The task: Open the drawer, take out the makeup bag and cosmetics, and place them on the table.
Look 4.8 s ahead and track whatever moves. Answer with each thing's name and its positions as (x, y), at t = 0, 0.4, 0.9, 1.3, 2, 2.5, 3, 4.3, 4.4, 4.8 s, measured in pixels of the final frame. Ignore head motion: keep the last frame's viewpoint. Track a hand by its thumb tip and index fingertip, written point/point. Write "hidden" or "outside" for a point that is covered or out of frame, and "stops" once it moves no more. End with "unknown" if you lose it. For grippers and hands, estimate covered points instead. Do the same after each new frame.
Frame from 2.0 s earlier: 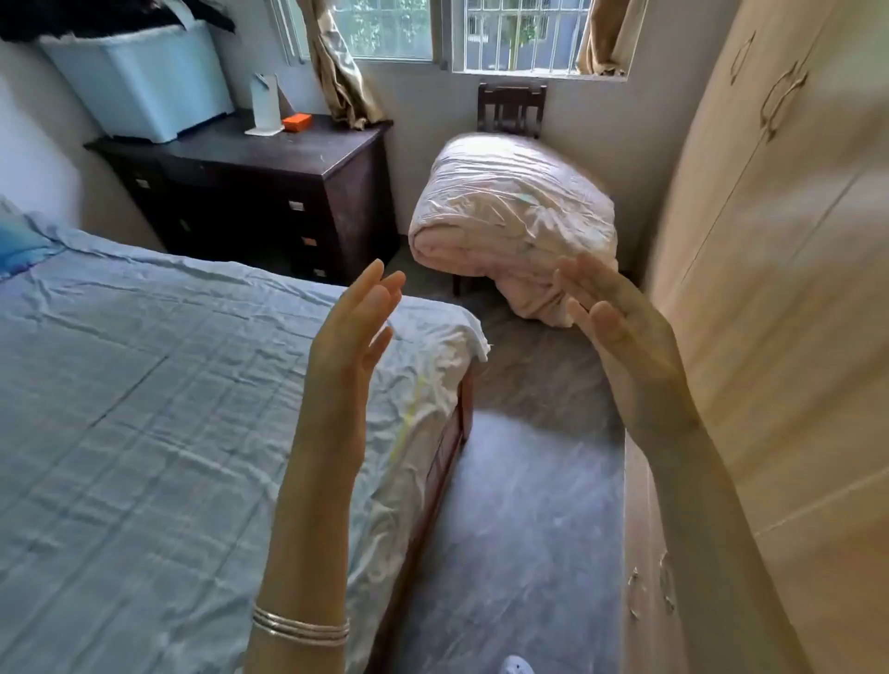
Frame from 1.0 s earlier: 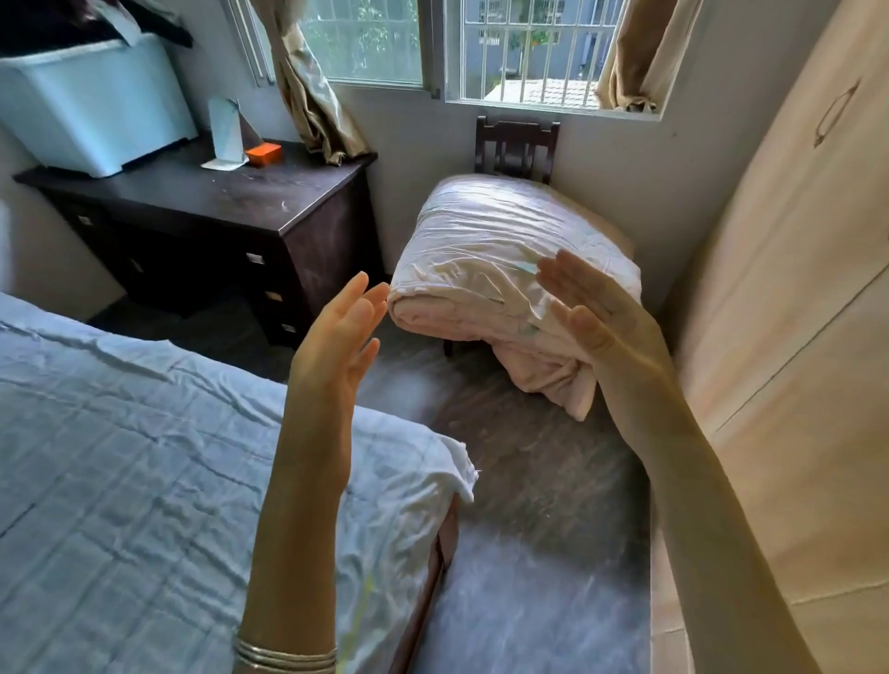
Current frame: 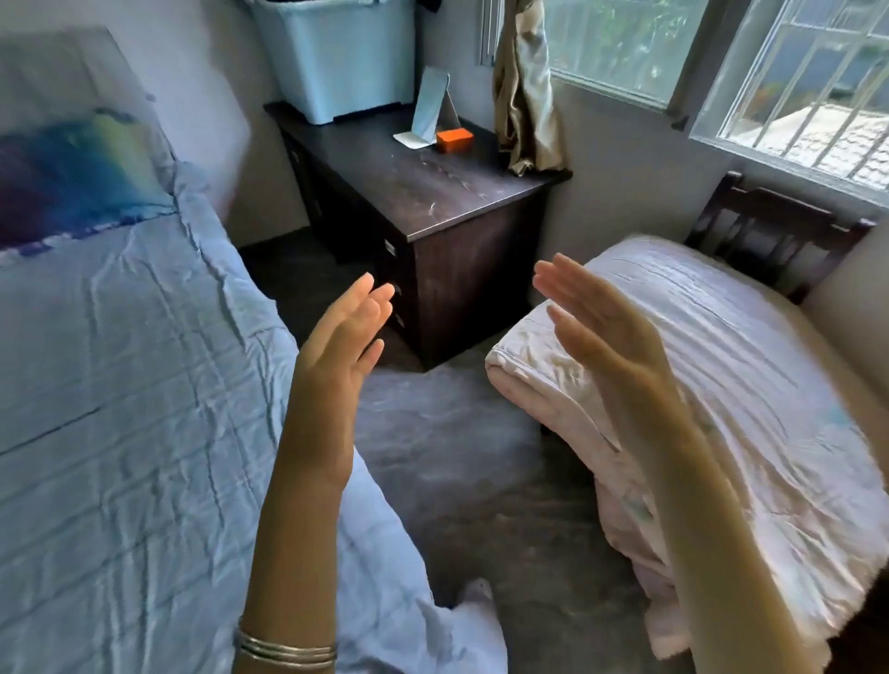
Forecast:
left hand: (381, 306)/(381, 267) (354, 139)/(355, 130) (318, 87)/(311, 87) (296, 67)/(287, 70) (207, 39)/(206, 37) (195, 39)/(197, 36) (185, 37)/(188, 35) (235, 94)/(240, 100) (243, 104)/(249, 110) (274, 135)/(280, 137)
right hand: (537, 323)/(544, 259) (468, 154)/(465, 120) (402, 79)/(392, 71) (365, 58)/(355, 56) (259, 28)/(260, 27) (239, 27)/(242, 29) (222, 34)/(224, 30) (242, 93)/(251, 94) (247, 105)/(258, 106) (268, 132)/(277, 133)

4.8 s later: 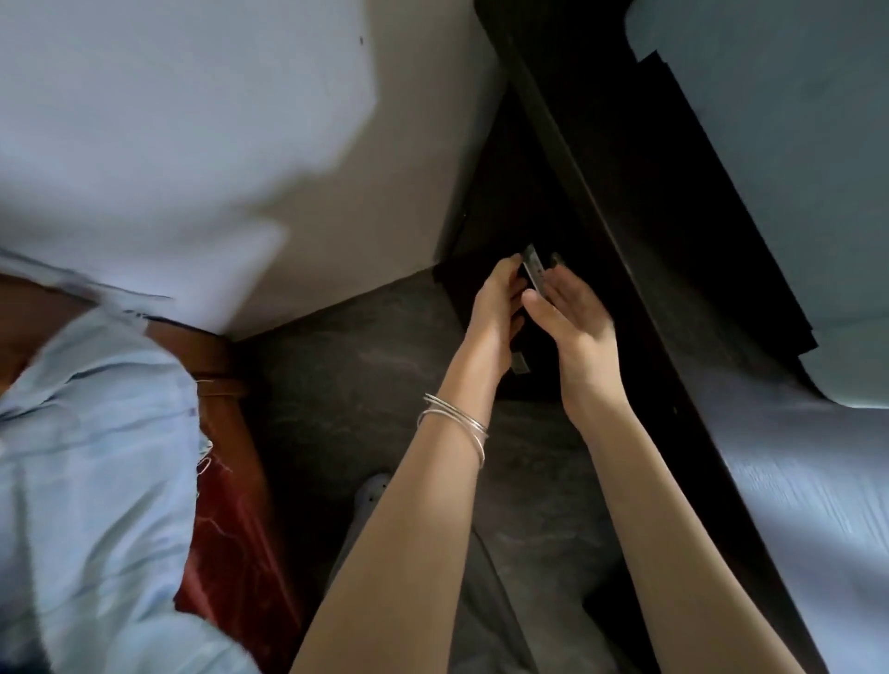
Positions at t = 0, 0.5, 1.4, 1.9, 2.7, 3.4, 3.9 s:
dark wooden drawer with lock: (528, 250) (540, 267) (493, 289) (432, 324) (415, 326) (443, 315) (517, 256)
left hand: (523, 260)/(545, 267) (534, 260)/(542, 268) (478, 281)/(462, 300) (367, 321)/(367, 340) (348, 337)/(356, 355) (409, 324)/(392, 329) (533, 247)/(522, 276)
right hand: (523, 295)/(547, 260) (533, 360)/(570, 290) (479, 385)/(523, 303) (440, 431)/(479, 343) (411, 458)/(447, 374) (424, 389)/(475, 308) (598, 373)/(648, 293)

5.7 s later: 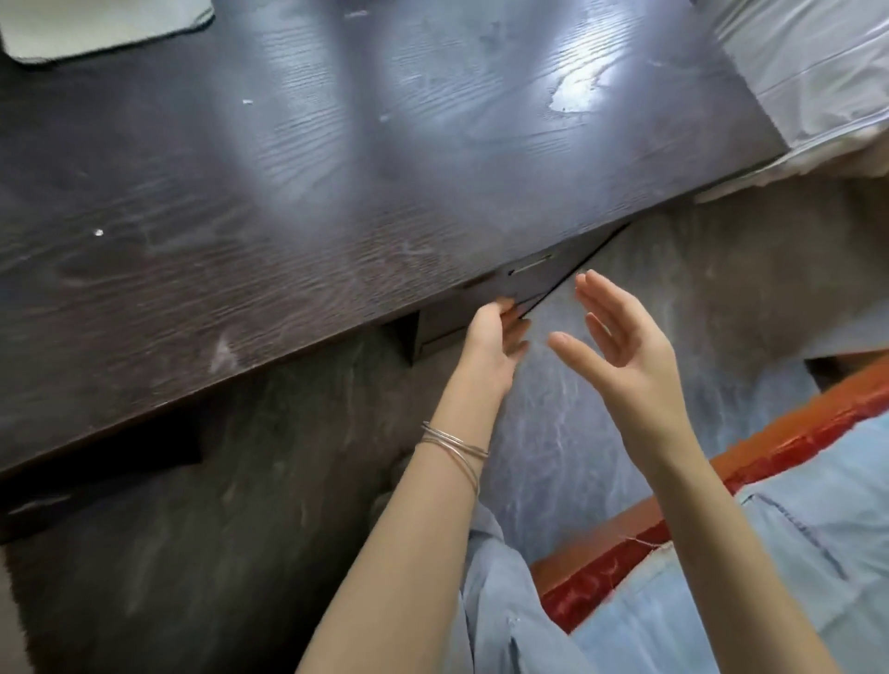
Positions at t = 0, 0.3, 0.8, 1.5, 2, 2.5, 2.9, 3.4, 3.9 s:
dark wooden drawer with metal handle: (525, 271) (531, 270) (550, 268) (589, 332) (595, 336) stops
pale gray makeup pouch: hidden hidden hidden (584, 303) (548, 279) (545, 298) (742, 258) (509, 79) (501, 93)
left hand: (515, 304)/(524, 301) (533, 268)/(546, 264) (549, 288)/(557, 283) (649, 408)/(673, 415) (523, 293)/(499, 279) (537, 322)/(492, 266) (686, 298)/(682, 275) (529, 107)/(483, 84) (624, 298)/(634, 297)
right hand: (546, 336)/(579, 272) (567, 295)/(595, 247) (604, 301)/(625, 252) (644, 398)/(662, 347) (612, 334)/(628, 293) (591, 314)/(610, 284) (676, 305)/(741, 268) (551, 155)/(556, 112) (643, 301)/(642, 289)

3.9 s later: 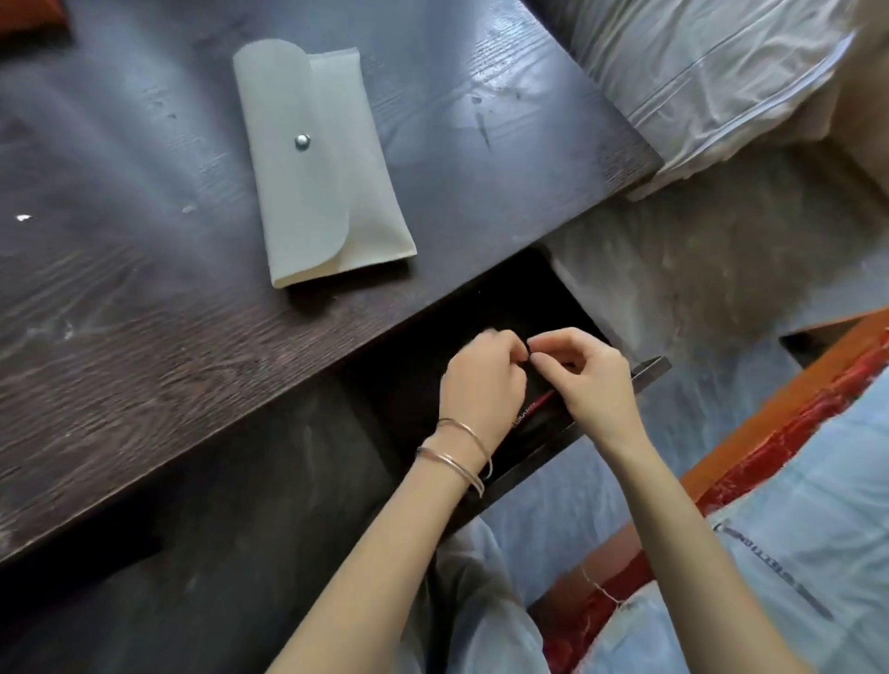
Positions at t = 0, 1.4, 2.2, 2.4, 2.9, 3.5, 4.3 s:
red cosmetic pencil: (536, 403) (187, 211) (159, 301) stops
round gold compact: (381, 325) (381, 325) (381, 325) (381, 325) (391, 326) (401, 326) (452, 383)
left hand: (510, 358)/(524, 351) (177, 226)/(169, 212) (466, 394)/(458, 361) (476, 388)/(461, 360) (437, 340)/(411, 318) (426, 357)/(391, 302) (474, 411)/(423, 352)
right hand: (534, 355)/(527, 345) (212, 201)/(206, 197) (489, 336)/(484, 290) (504, 367)/(499, 325) (461, 355)/(451, 318) (444, 353)/(434, 315) (472, 403)/(453, 350)

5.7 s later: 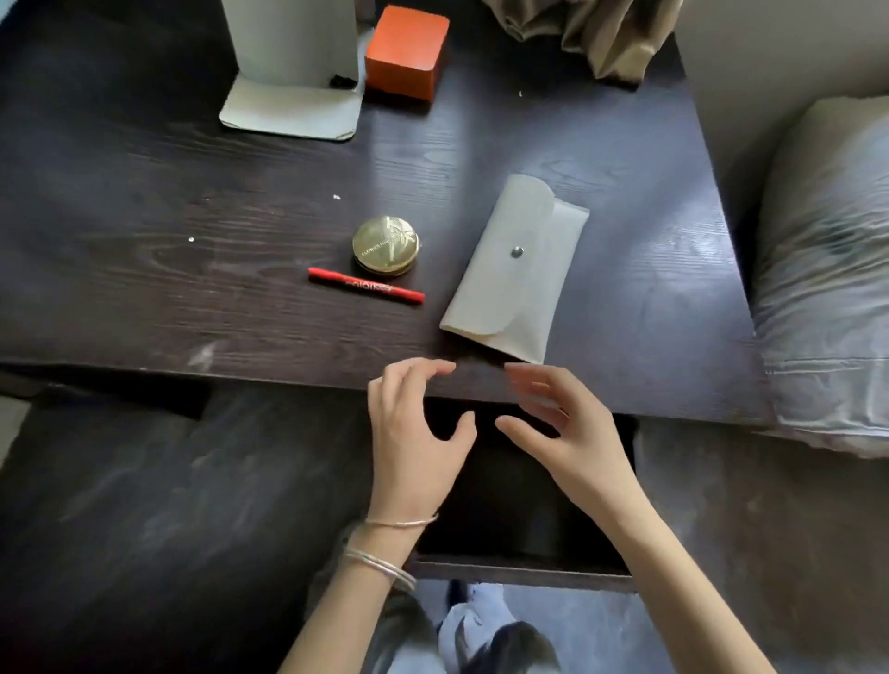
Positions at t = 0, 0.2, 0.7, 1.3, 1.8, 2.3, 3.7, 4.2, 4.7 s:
clear jar with shiny lid: (531, 378) (531, 378) (531, 378) (531, 384) (522, 394) (523, 444) (601, 327) stops
left hand: (470, 410)/(455, 365) (517, 467)/(500, 426) (542, 485)/(519, 446) (536, 434)/(519, 382) (524, 432)/(504, 384) (536, 493)/(504, 442) (539, 497)/(522, 458) (519, 478)/(498, 439) (511, 383)/(494, 360)
right hand: (497, 418)/(503, 368) (561, 483)/(566, 437) (561, 496)/(576, 450) (535, 431)/(561, 388) (523, 437)/(539, 394) (531, 493)/(550, 439) (591, 518)/(609, 472) (550, 488)/(571, 445) (528, 395)/(541, 368)

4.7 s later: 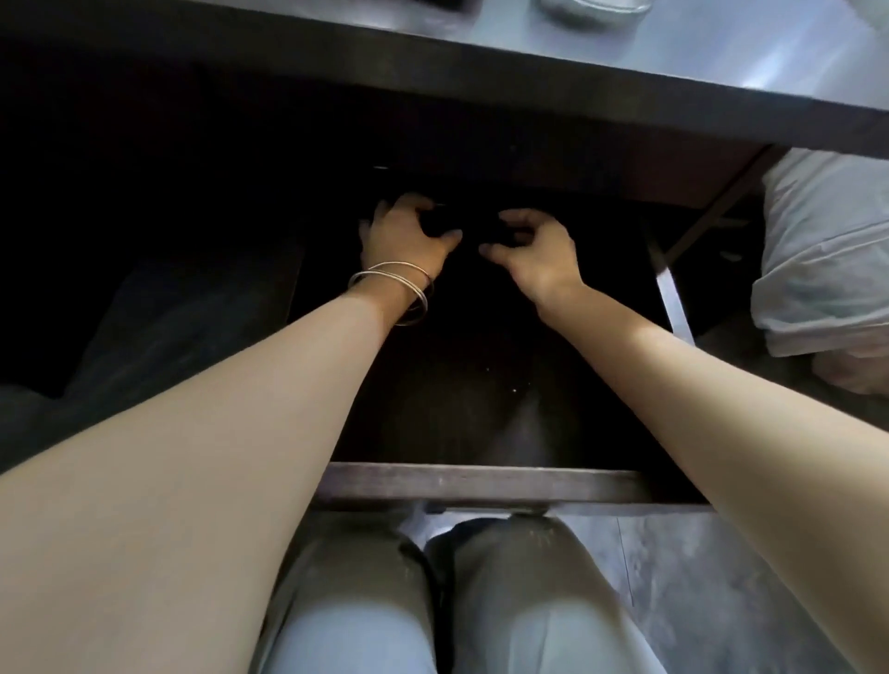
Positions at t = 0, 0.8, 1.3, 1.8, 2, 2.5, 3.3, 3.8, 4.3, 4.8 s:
dark wooden drawer with metal handle: (486, 368) (486, 368) (486, 368) (486, 368) (486, 368) (486, 368) (490, 345) (489, 348) (488, 306) hidden
thin black eyebrow pencil: hidden (463, 262) (514, 286) outside outside outside outside stops
left hand: (455, 225)/(428, 200) (427, 256)/(422, 236) (455, 267)/(452, 262) outside outside outside (503, 416)/(457, 388) (494, 474)/(460, 442) (497, 339)/(474, 324) (484, 176)/(455, 201)
right hand: (482, 241)/(501, 208) (483, 258)/(493, 250) (563, 290)/(567, 281) outside outside outside (545, 440)/(565, 401) (544, 508)/(554, 474) (511, 335)/(532, 316) (482, 204)/(479, 196)

